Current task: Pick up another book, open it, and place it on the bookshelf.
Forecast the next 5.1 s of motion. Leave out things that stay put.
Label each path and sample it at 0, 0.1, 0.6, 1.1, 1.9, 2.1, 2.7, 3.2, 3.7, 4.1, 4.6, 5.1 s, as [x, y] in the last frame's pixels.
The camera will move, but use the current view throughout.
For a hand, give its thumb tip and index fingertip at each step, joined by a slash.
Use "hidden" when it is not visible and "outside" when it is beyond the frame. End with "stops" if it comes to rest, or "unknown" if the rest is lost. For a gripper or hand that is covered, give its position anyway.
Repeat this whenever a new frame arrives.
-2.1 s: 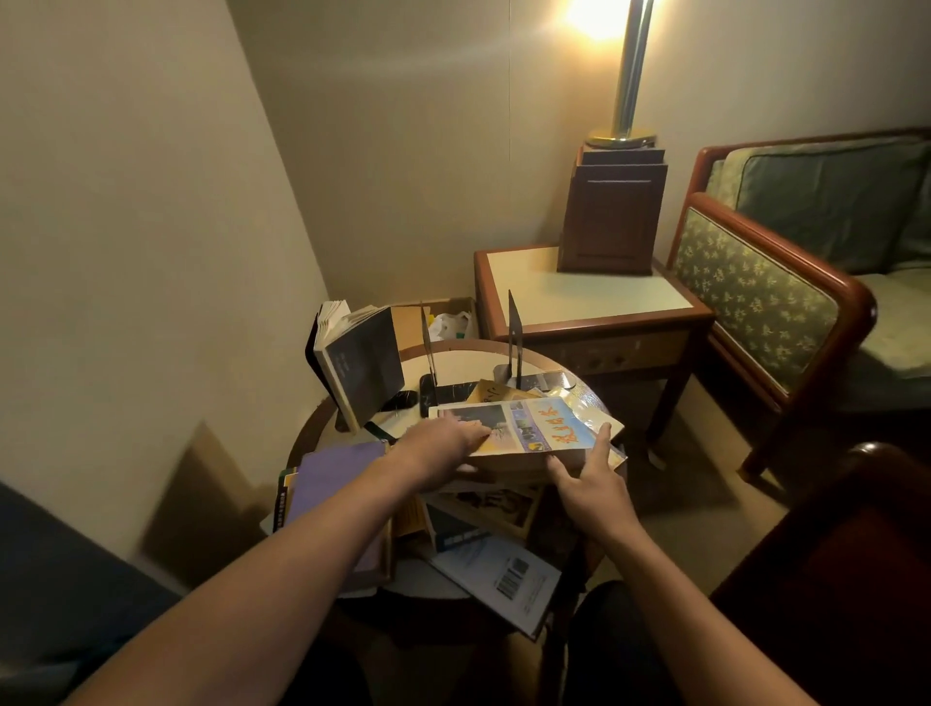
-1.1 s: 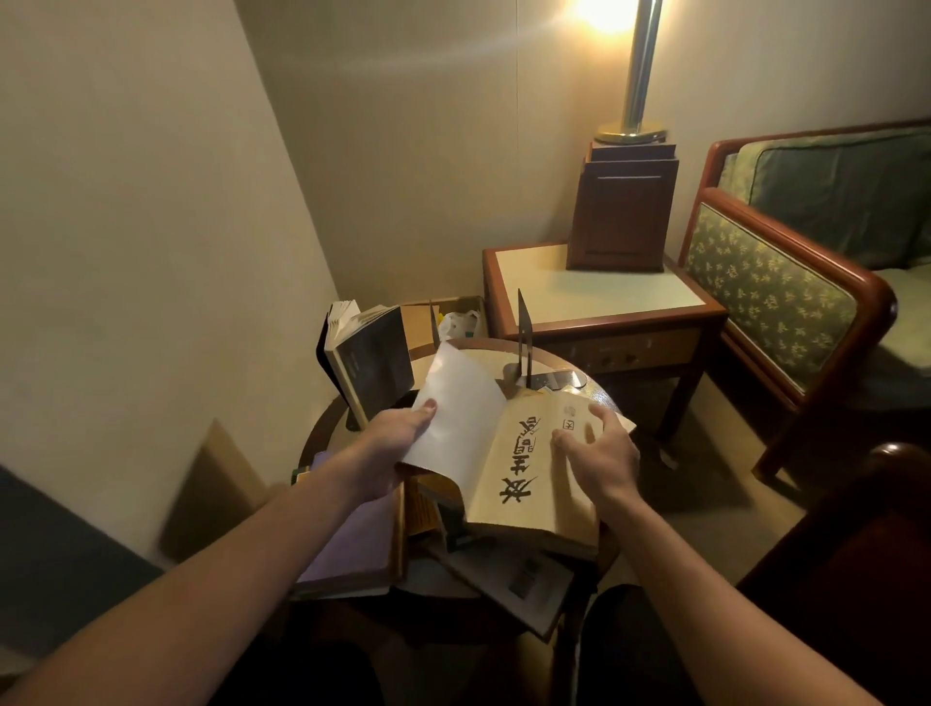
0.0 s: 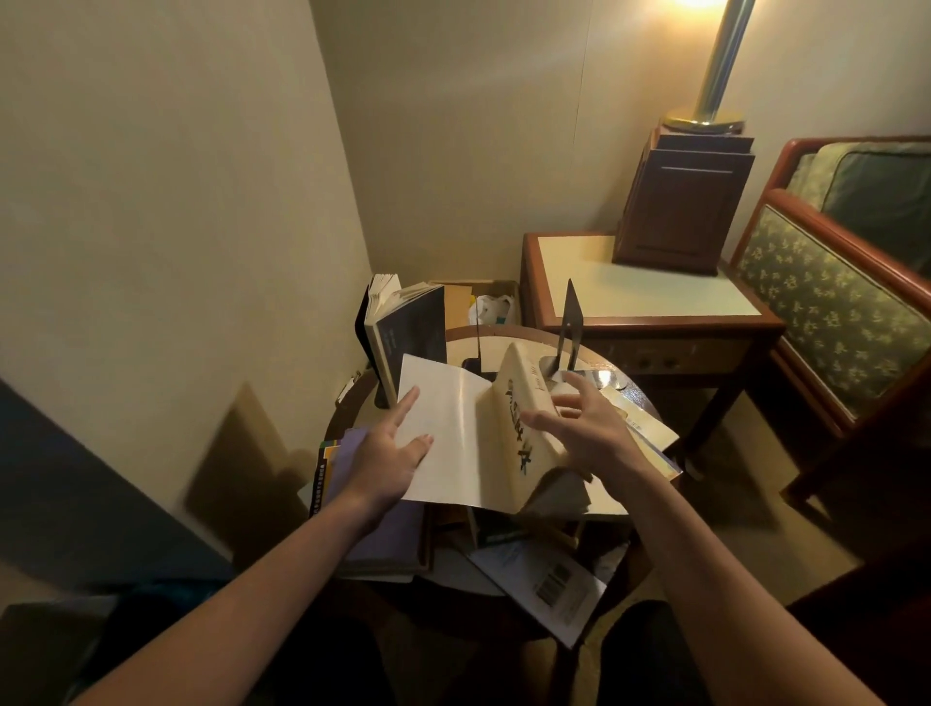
left hand: [427, 429]/[413, 382] [427, 430]/[417, 385] [424, 391]/[440, 403] [428, 438]/[397, 390] [419, 453]/[392, 407] [426, 469]/[399, 424] [449, 438]/[441, 403] [452, 446]/[442, 411] [444, 484]/[436, 446] [447, 438]/[437, 407] [455, 449]/[443, 417] [448, 470]/[431, 433]
right hand: [519, 415]/[562, 371] [511, 407]/[558, 354] [452, 399]/[470, 368] [462, 450]/[442, 413] [442, 460]/[427, 436] [449, 470]/[451, 421] [458, 468]/[452, 426] [461, 470]/[468, 414] [457, 471]/[461, 422] [457, 472]/[459, 424] [464, 473]/[461, 424] [468, 460]/[466, 420]

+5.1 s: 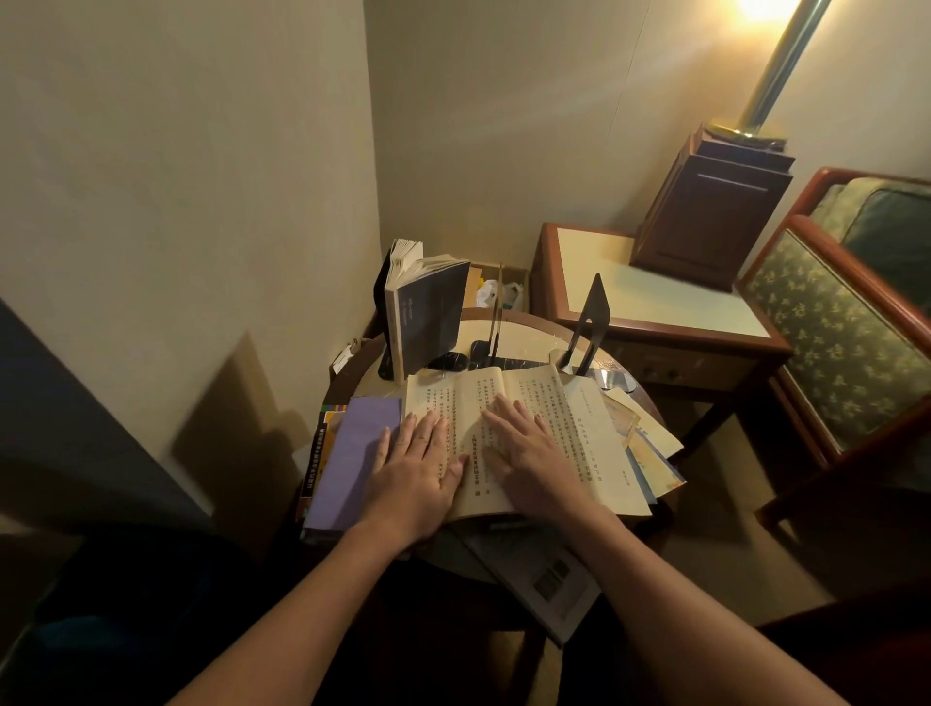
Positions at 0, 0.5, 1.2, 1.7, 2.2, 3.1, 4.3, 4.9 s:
left hand: [460, 450]/[443, 411] [462, 453]/[443, 408] [433, 437]/[436, 410] [427, 422]/[420, 415] [410, 396]/[426, 410] [462, 444]/[453, 405] [466, 407]/[455, 377] [456, 456]/[446, 413]
right hand: [481, 443]/[482, 401] [529, 439]/[572, 400] [477, 395]/[480, 398] [471, 418]/[496, 382] [460, 442]/[444, 436] [486, 435]/[486, 390] [480, 448]/[480, 399] [516, 438]/[557, 395]

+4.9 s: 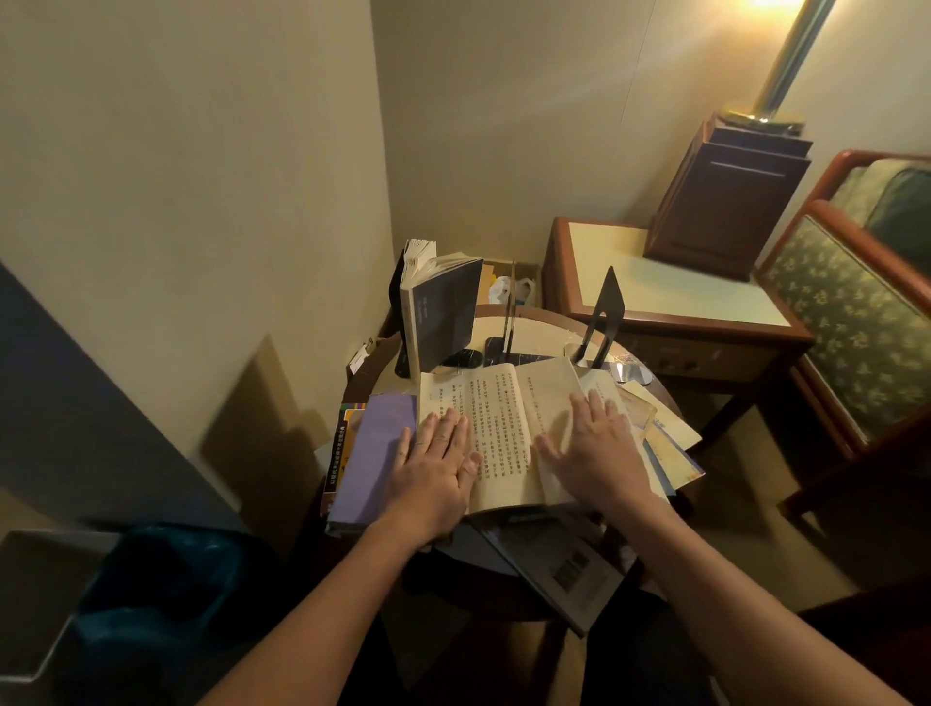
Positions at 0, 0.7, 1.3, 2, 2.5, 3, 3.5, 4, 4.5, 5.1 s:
left hand: [474, 451]/[462, 409] [474, 449]/[461, 408] [449, 406]/[446, 414] [433, 400]/[458, 421] [491, 430]/[478, 397] [497, 436]/[483, 399] [488, 407]/[479, 382] [483, 444]/[467, 407] [485, 447]/[478, 411] [488, 416]/[480, 387]
right hand: [533, 432]/[572, 389] [537, 413]/[559, 372] [505, 437]/[513, 390] [495, 424]/[464, 439] [510, 444]/[494, 407] [514, 439]/[496, 409] stops

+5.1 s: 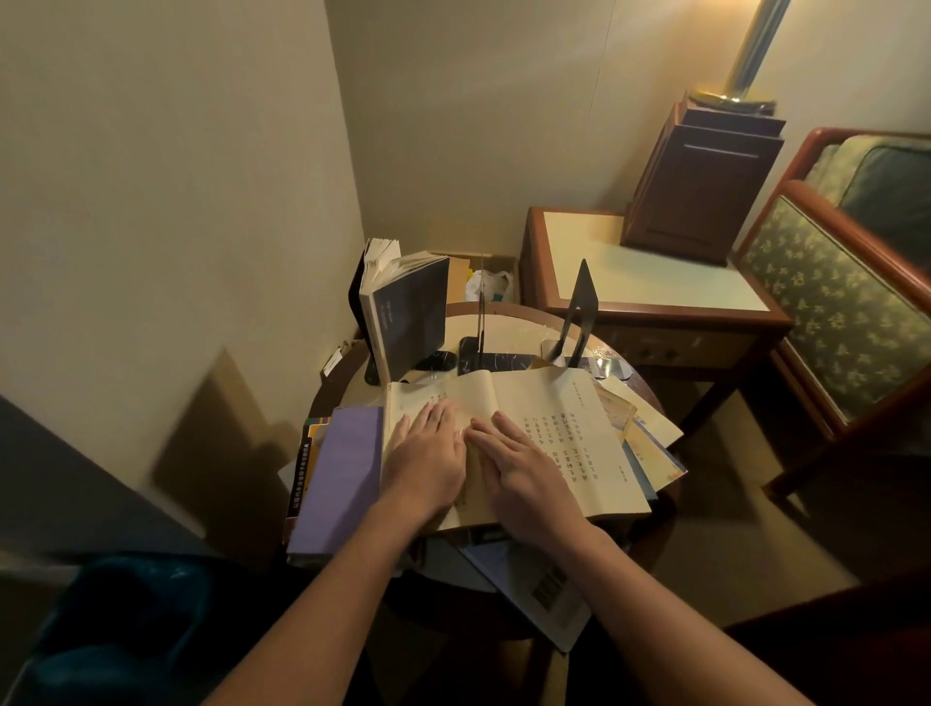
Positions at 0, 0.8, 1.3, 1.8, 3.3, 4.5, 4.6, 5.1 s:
blue illustrated paperback: [502, 444] [505, 445] [501, 441] [438, 440] [463, 484] [493, 388] [494, 391] [482, 389]
left hand: [458, 426]/[450, 394] [461, 461]/[450, 419] [461, 463]/[395, 417] [366, 418]/[394, 425] [445, 423]/[452, 375] [422, 358]/[412, 288] [436, 359]/[414, 282] [443, 335]/[445, 289]
right hand: [480, 446]/[465, 420] [583, 459]/[606, 441] [569, 423]/[592, 385] [424, 434]/[433, 381] [463, 423]/[486, 373] [531, 345]/[559, 326] [529, 343]/[573, 285] [533, 321]/[514, 295]

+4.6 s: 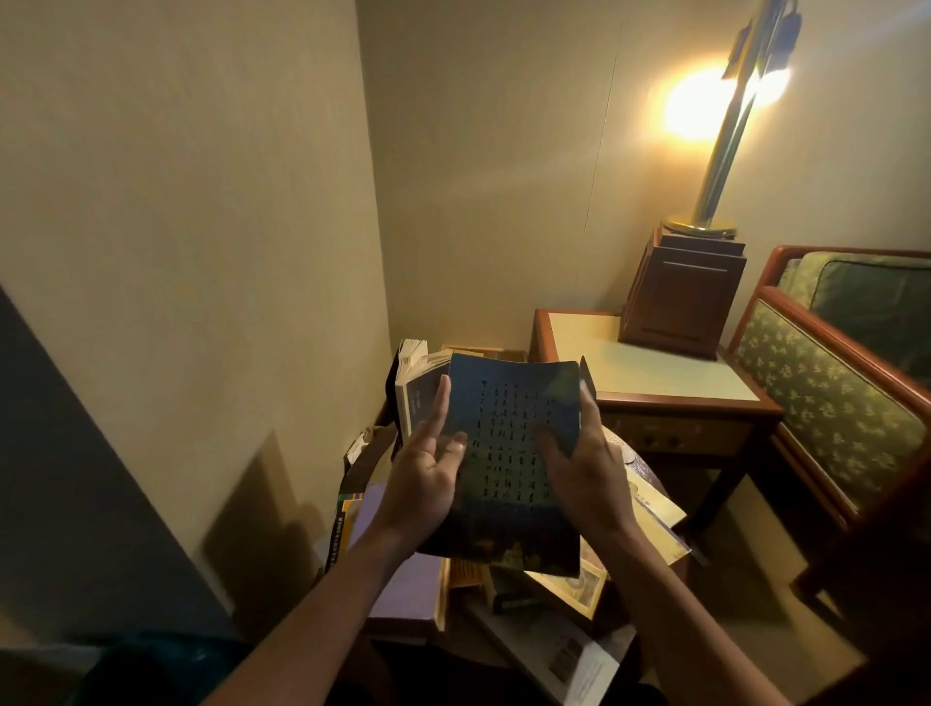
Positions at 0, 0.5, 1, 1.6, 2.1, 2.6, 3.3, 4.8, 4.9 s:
blue illustrated paperback: [509, 463] [501, 459] [477, 437] [502, 470] [468, 457] [487, 497] [444, 438] [438, 408] [440, 409]
left hand: [464, 437]/[448, 377] [471, 417]/[472, 383] [456, 394]/[442, 365] [483, 431]/[471, 393] [448, 417]/[431, 393] [425, 415]/[436, 387] [444, 381]/[463, 374] [448, 385]/[456, 346] [453, 386]/[455, 346]
right hand: [536, 425]/[569, 380] [538, 406]/[523, 387] [519, 415]/[512, 386] [528, 402]/[518, 382] [498, 439]/[483, 413] [547, 480]/[517, 430] [529, 451]/[534, 428] [523, 485]/[533, 456] [524, 486]/[532, 455]

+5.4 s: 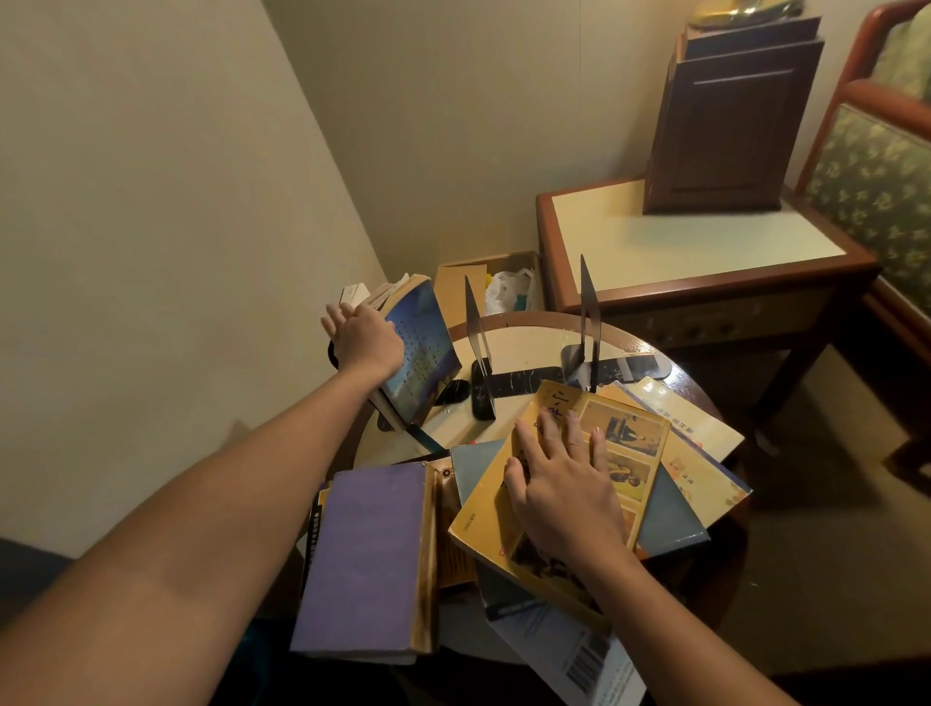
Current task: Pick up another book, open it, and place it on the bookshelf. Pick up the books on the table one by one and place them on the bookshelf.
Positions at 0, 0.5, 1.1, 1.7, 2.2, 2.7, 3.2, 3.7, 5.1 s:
blue illustrated paperback: [417, 352] [413, 359] [414, 359] [415, 358] [421, 354] [421, 354] [421, 354] [421, 354] [454, 343]
yellow book with picture panels: [563, 495] [563, 495] [563, 495] [563, 495] [563, 495] [590, 515] [577, 539] [526, 528] [480, 394]
left hand: [382, 323]/[361, 315] [379, 341]/[372, 288] [389, 348]/[371, 298] [402, 352]/[373, 295] [421, 381]/[389, 317] [507, 527]/[489, 467] [515, 576]/[535, 534] [434, 552]/[480, 505] [389, 389]/[400, 327]
right hand: [510, 453]/[523, 407] [511, 454]/[522, 409] [510, 455]/[522, 408] [510, 456]/[521, 409] [510, 458]/[521, 410] [563, 493]/[579, 444] [555, 529]/[596, 473] [592, 485]/[612, 454] [494, 328]/[478, 279]

